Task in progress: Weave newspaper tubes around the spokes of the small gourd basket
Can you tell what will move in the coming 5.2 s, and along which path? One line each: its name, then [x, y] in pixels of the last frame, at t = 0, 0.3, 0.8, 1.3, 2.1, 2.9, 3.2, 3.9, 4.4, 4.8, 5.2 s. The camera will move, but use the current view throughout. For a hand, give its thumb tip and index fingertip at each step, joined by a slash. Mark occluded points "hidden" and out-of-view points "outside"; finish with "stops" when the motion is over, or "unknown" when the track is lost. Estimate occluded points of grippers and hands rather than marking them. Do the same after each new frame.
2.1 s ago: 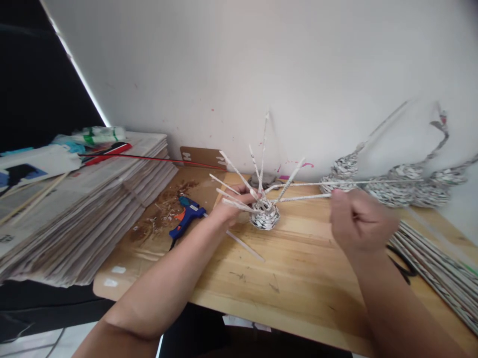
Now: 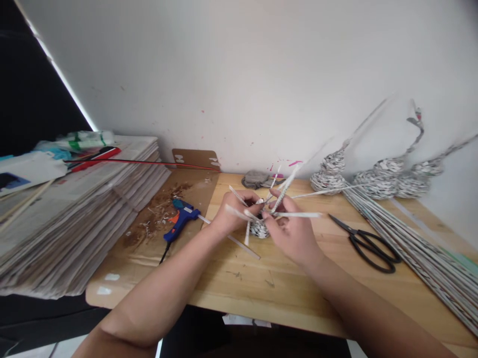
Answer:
small woven newspaper gourd basket with spokes: [261, 223] [260, 224] [260, 227] [260, 228] [263, 232] [266, 218] [264, 221] [264, 228] [267, 229] [270, 229] [275, 231]
left hand: [263, 205]/[263, 205] [263, 207]/[265, 204] [269, 209]/[269, 210] [266, 213]/[266, 215] [273, 223]/[271, 225] [272, 202]/[268, 206] [269, 205]/[267, 208] [271, 213]/[265, 208] [270, 212]/[266, 208] [273, 213]/[271, 212] [280, 217]/[278, 218]
right hand: [267, 213]/[268, 194] [268, 218]/[271, 214] [262, 221]/[270, 228] [263, 219]/[273, 229] [273, 209]/[271, 212] [275, 208]/[274, 202] [272, 208]/[270, 206] [266, 213]/[267, 212] [275, 202]/[274, 205] [277, 201]/[279, 204] [279, 196]/[278, 202]

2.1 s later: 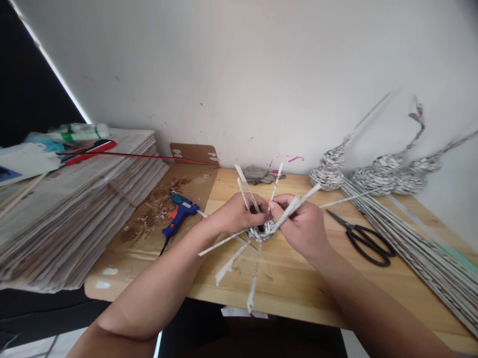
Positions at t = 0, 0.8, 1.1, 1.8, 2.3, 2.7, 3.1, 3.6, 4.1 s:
small woven newspaper gourd basket with spokes: [262, 227] [266, 213] [264, 215] [264, 223] [266, 224] [270, 224] [274, 226] [278, 227] [272, 217]
left hand: [272, 218]/[270, 220] [272, 197]/[267, 201] [269, 200]/[266, 203] [271, 208]/[265, 204] [269, 207]/[265, 203] [272, 208]/[270, 207] [279, 212]/[277, 213] [280, 217]/[277, 207] [275, 203]/[267, 203]
right hand: [273, 204]/[270, 207] [275, 203]/[273, 197] [271, 203]/[270, 201] [266, 208]/[267, 207] [275, 197]/[273, 200] [277, 196]/[278, 199] [279, 191]/[278, 197] [275, 194]/[274, 195] [291, 188]/[287, 192]

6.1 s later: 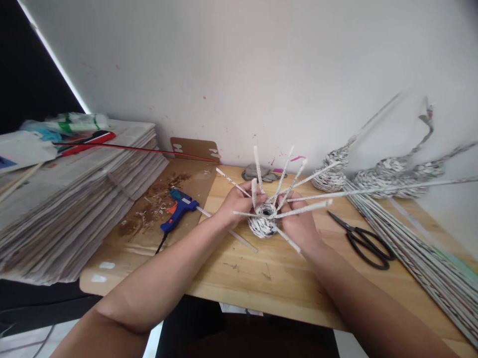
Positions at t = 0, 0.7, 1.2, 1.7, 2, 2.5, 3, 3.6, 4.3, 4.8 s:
left hand: [274, 198]/[259, 197] [275, 198]/[263, 197] [274, 203]/[264, 200] [272, 201]/[264, 204] [273, 201]/[260, 200] [270, 205]/[256, 200] [270, 203]/[257, 199] [266, 198]/[260, 194] [271, 202]/[268, 200] [273, 203]/[274, 202]
right hand: [277, 196]/[277, 203] [274, 197]/[274, 199] [269, 199]/[269, 201] [272, 198]/[276, 204] [272, 198]/[276, 203] [273, 198]/[277, 202] [273, 197]/[276, 200] [266, 200]/[271, 208] [273, 197]/[274, 201] [276, 201]/[277, 200]

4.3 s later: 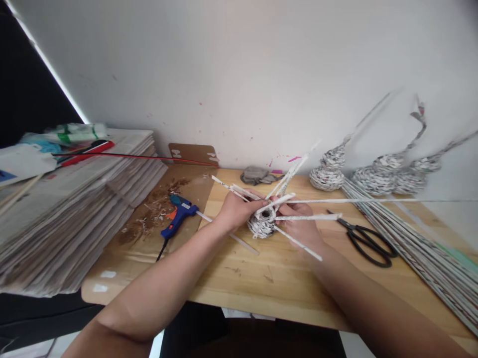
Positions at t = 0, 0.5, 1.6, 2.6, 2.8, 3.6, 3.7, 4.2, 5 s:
small woven newspaper gourd basket with spokes: [262, 222] [264, 222] [262, 226] [266, 226] [266, 225] [264, 225] [264, 225] [272, 227] [272, 225]
left hand: [270, 203]/[267, 202] [272, 205]/[273, 203] [274, 207]/[265, 207] [271, 201]/[264, 206] [267, 199]/[260, 205] [269, 203]/[261, 205] [270, 202]/[261, 204] [276, 203]/[269, 204] [273, 202]/[278, 205]
right hand: [272, 198]/[273, 202] [274, 202]/[276, 202] [270, 201]/[266, 201] [273, 199]/[277, 203] [272, 198]/[276, 203] [266, 205]/[268, 206] [268, 203]/[270, 204] [275, 197]/[278, 202] [286, 193]/[283, 195]

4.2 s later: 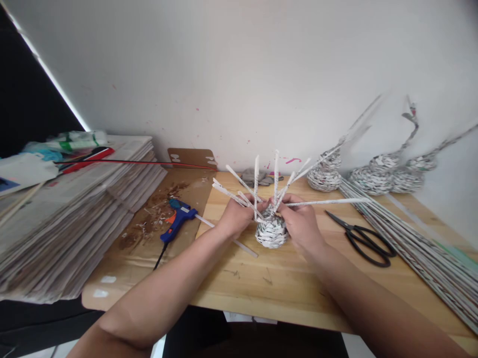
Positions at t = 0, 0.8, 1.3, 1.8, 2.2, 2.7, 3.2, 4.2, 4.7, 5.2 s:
small woven newspaper gourd basket with spokes: [270, 229] [270, 227] [270, 237] [264, 218] [267, 219] [276, 217] [269, 227] [265, 224] [271, 226] [270, 230]
left hand: [274, 205]/[267, 206] [270, 204]/[275, 206] [280, 217]/[272, 211] [266, 197]/[262, 200] [266, 200]/[265, 203] [265, 215]/[273, 196] [267, 204]/[265, 209] [267, 207]/[263, 204] [274, 205]/[269, 203] [273, 211]/[265, 205]
right hand: [273, 199]/[275, 204] [282, 195]/[280, 197] [272, 199]/[272, 201] [274, 197]/[269, 195] [271, 199]/[267, 199] [277, 193]/[279, 198] [269, 202]/[269, 205] [265, 203]/[270, 207] [272, 200]/[276, 206] [271, 201]/[269, 205]

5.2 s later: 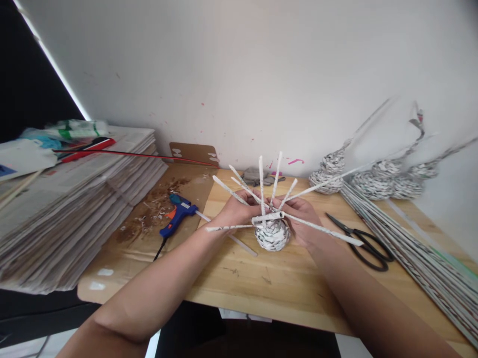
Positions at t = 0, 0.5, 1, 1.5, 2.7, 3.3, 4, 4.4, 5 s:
small woven newspaper gourd basket with spokes: [272, 230] [268, 232] [264, 232] [268, 233] [261, 224] [271, 224] [275, 232] [270, 220] [272, 213]
left hand: [275, 211]/[267, 204] [277, 214]/[273, 210] [276, 215]/[272, 211] [278, 215]/[269, 213] [269, 204]/[268, 202] [270, 206]/[272, 205] [278, 211]/[270, 211] [269, 200]/[266, 203] [271, 196]/[266, 198]
right hand: [274, 201]/[271, 205] [273, 209]/[279, 212] [271, 207]/[273, 208] [272, 204]/[270, 205] [271, 207]/[270, 207] [276, 199]/[275, 204] [273, 200]/[272, 204] [279, 197]/[279, 201] [274, 198]/[268, 198]

